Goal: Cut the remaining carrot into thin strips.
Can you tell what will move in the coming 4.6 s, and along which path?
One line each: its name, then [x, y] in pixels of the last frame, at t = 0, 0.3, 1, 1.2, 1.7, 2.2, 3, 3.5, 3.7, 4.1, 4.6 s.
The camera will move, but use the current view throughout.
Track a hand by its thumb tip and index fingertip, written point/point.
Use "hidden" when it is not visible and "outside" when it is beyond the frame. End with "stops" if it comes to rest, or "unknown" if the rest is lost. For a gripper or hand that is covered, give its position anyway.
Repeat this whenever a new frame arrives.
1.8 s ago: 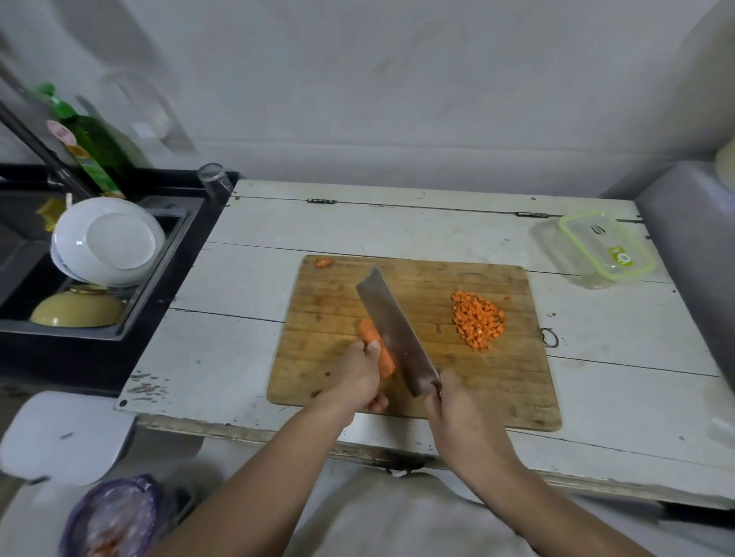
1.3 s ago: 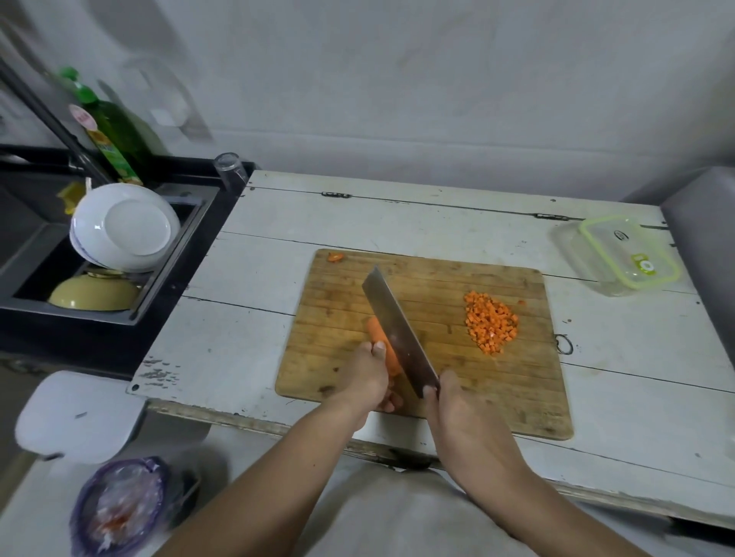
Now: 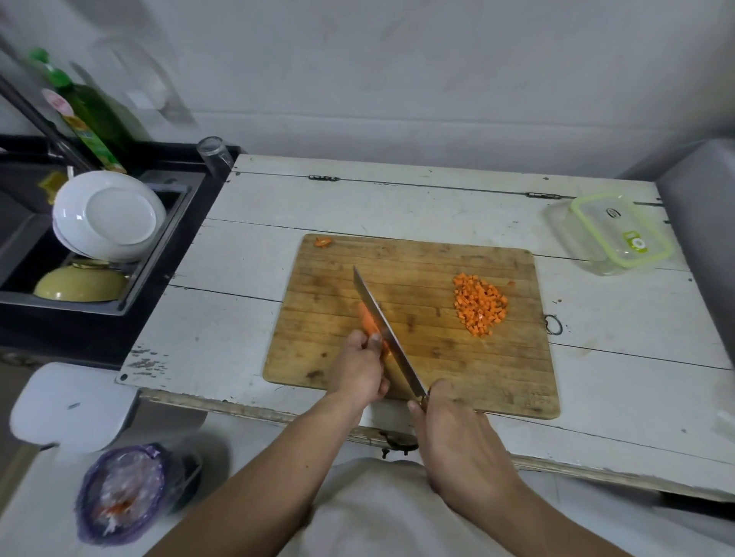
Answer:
cleaver with wooden handle: [388, 334] [385, 329] [378, 323] [376, 324] [376, 325] [372, 303] [386, 322] [404, 287] [446, 262] [469, 262] [465, 296]
thick carrot piece: [372, 328] [372, 327] [369, 325] [369, 326] [368, 326] [367, 335] [367, 331] [334, 306] [316, 293] [306, 298] [306, 298]
carrot half: hidden hidden hidden hidden hidden hidden [395, 302] [395, 302] [395, 302] [389, 294] [411, 309]
left hand: [373, 332]/[383, 349] [372, 330]/[383, 346] [371, 330]/[381, 343] [371, 332]/[380, 346] [368, 328]/[378, 347] [359, 332]/[365, 347] [365, 329]/[361, 336] [335, 313]/[323, 308] [304, 301]/[301, 290] [396, 319]/[400, 312] [395, 342]/[391, 330]
right hand: [411, 398]/[427, 413] [404, 390]/[420, 405] [395, 380]/[412, 389] [394, 378]/[410, 387] [393, 381]/[409, 384] [391, 356]/[405, 363] [406, 370]/[418, 375] [424, 328]/[431, 342] [463, 304]/[474, 322] [474, 309]/[481, 326] [478, 342]/[494, 366]

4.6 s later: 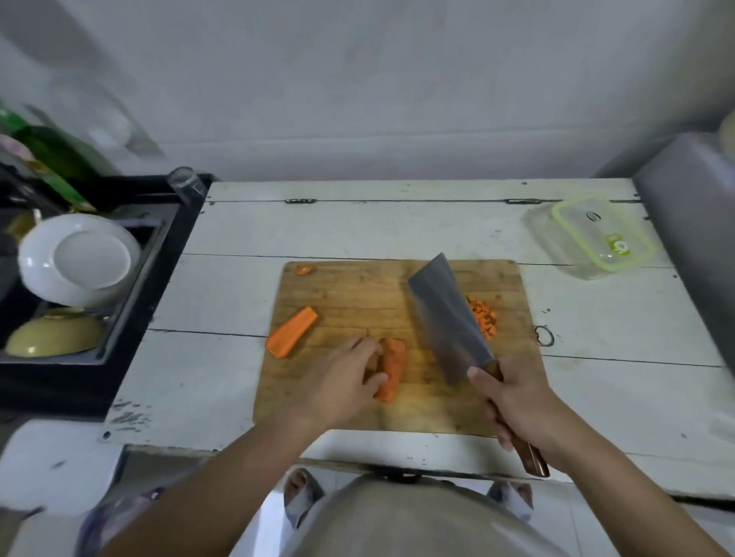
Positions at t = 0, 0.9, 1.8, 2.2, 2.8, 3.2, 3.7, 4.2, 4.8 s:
cleaver with wooden handle: [451, 322] [413, 349] [411, 351] [395, 337] [408, 347] [406, 345] [409, 329] [402, 349] [409, 350]
carrot half: [390, 368] [397, 345] [408, 335] [394, 333] [387, 333] [384, 340] stops
left hand: [385, 373]/[380, 359] [404, 390]/[407, 362] [402, 393]/[406, 372] [398, 403]/[408, 370] [397, 400]/[406, 370] [398, 400]/[407, 368] [396, 399]/[404, 365] [393, 395]/[400, 358] [392, 391]/[400, 361]
right hand: [469, 369]/[487, 393] [449, 391]/[466, 404] [451, 393]/[463, 404] [437, 379]/[443, 386] [447, 391]/[460, 400] [440, 387]/[452, 394] [435, 379]/[448, 383] [440, 401]/[451, 412] [443, 390]/[458, 409]

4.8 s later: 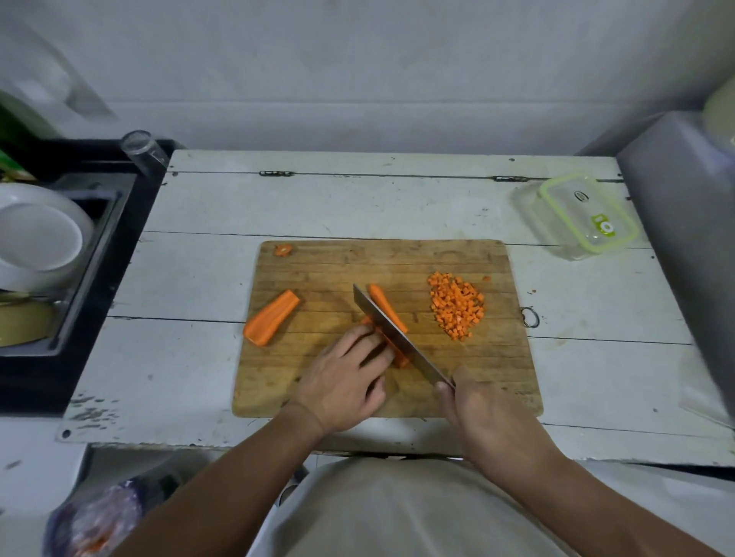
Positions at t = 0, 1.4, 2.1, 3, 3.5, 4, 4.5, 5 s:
cleaver with wooden handle: [401, 336] [387, 325] [397, 326] [391, 343] [385, 340] [371, 319] [387, 321] [382, 336]
left hand: [381, 377]/[389, 346] [382, 377]/[389, 346] [370, 388]/[370, 354] [383, 390]/[384, 343] [382, 389]/[383, 342] [383, 395]/[380, 348] [381, 387]/[379, 344] [375, 383]/[362, 332]
right hand: [437, 378]/[450, 396] [423, 364]/[439, 391] [442, 374]/[452, 402] [431, 391]/[449, 416] [425, 392]/[444, 410] [400, 361]/[421, 372] [425, 357]/[434, 389] [421, 382]/[431, 404]

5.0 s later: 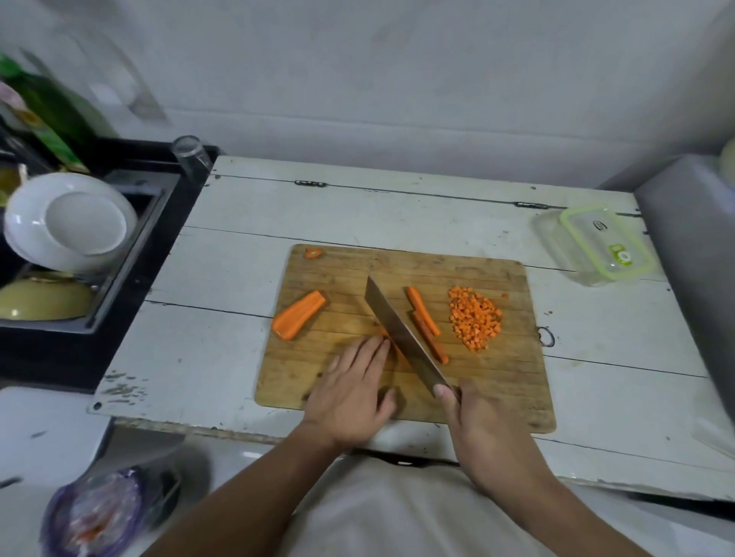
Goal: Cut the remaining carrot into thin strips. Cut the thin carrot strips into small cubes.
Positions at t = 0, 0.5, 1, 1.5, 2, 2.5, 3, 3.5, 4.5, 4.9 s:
cleaver with wooden handle: [407, 336] [405, 339] [394, 333] [443, 297] [479, 300] [493, 297] [517, 294] [509, 296] [474, 336] [453, 349]
carrot strip: [423, 311] [423, 311] [423, 311] [423, 311] [423, 311] [423, 311] [421, 309] [410, 292] [356, 289] [356, 289]
long carrot strip: [431, 339] [431, 339] [431, 339] [431, 339] [431, 339] [431, 339] [431, 339] [441, 353] [433, 351] [432, 351]
pair of carrot strips: hidden hidden hidden [409, 345] [409, 345] [368, 333] [367, 321] stops
left hand: [393, 385]/[383, 336] [394, 385]/[383, 339] [393, 381]/[381, 339] [380, 357]/[381, 329] [354, 322]/[368, 311] [346, 319]/[371, 307] [396, 294]/[398, 297] [437, 351]/[454, 349] [420, 370]/[424, 367] [434, 371]/[439, 363]
right hand: [443, 382]/[449, 407] [433, 382]/[448, 404] [414, 377]/[438, 394] [474, 343]/[472, 376] [510, 338]/[506, 373] [524, 342]/[515, 379] [546, 337]/[536, 369] [540, 340]/[530, 371] [508, 378]/[500, 409] [484, 400]/[491, 434]

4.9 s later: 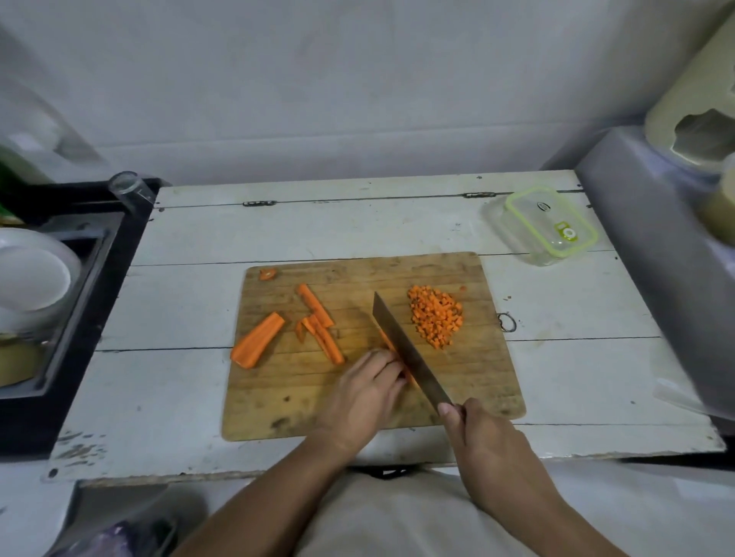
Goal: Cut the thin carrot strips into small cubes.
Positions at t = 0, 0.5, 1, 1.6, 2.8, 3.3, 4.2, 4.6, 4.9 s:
cleaver with wooden handle: [411, 353] [411, 354] [405, 341] [407, 345] [409, 355] [394, 345] [432, 320] [502, 299] [514, 299]
long carrot strip: [396, 356] [396, 352] [394, 351] [391, 349] [392, 351] [387, 345] [411, 371] stops
left hand: [401, 376]/[404, 366] [401, 376]/[405, 366] [401, 374]/[405, 364] [400, 374]/[402, 368] [403, 380]/[405, 368] [405, 377]/[407, 366] [403, 306]/[416, 306] [405, 310]/[412, 317] [400, 368]/[407, 356]
right hand: [446, 399]/[458, 432] [443, 403]/[458, 434] [430, 385]/[446, 413] [431, 393]/[450, 420] [435, 405]/[454, 433] [419, 389]/[433, 408] [482, 351]/[480, 398] [540, 335]/[528, 377] [558, 339]/[545, 382]

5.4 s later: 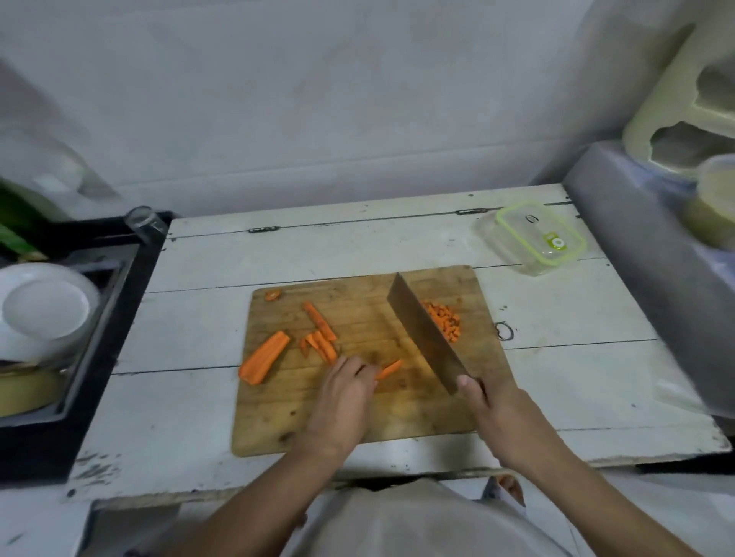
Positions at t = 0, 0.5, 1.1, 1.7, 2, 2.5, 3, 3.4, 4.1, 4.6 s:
cleaver with wooden handle: [427, 334] [416, 339] [416, 344] [418, 342] [418, 347] [419, 345] [433, 345] [421, 357] [422, 347] [398, 337]
left hand: [371, 384]/[379, 373] [367, 385]/[364, 381] [392, 363]/[382, 346] [361, 384]/[374, 365] [378, 377]/[378, 358] [367, 375]/[372, 368] [381, 379]/[397, 357] [366, 391]/[390, 361] [370, 388]/[392, 366] [372, 385]/[392, 365]
right hand: [463, 372]/[468, 401] [450, 377]/[456, 390] [452, 377]/[456, 394] [457, 375]/[461, 394] [452, 384]/[457, 404] [456, 379]/[460, 400] [472, 392]/[480, 413] [469, 405]/[469, 416] [469, 415]/[471, 416] [456, 397]/[443, 390]

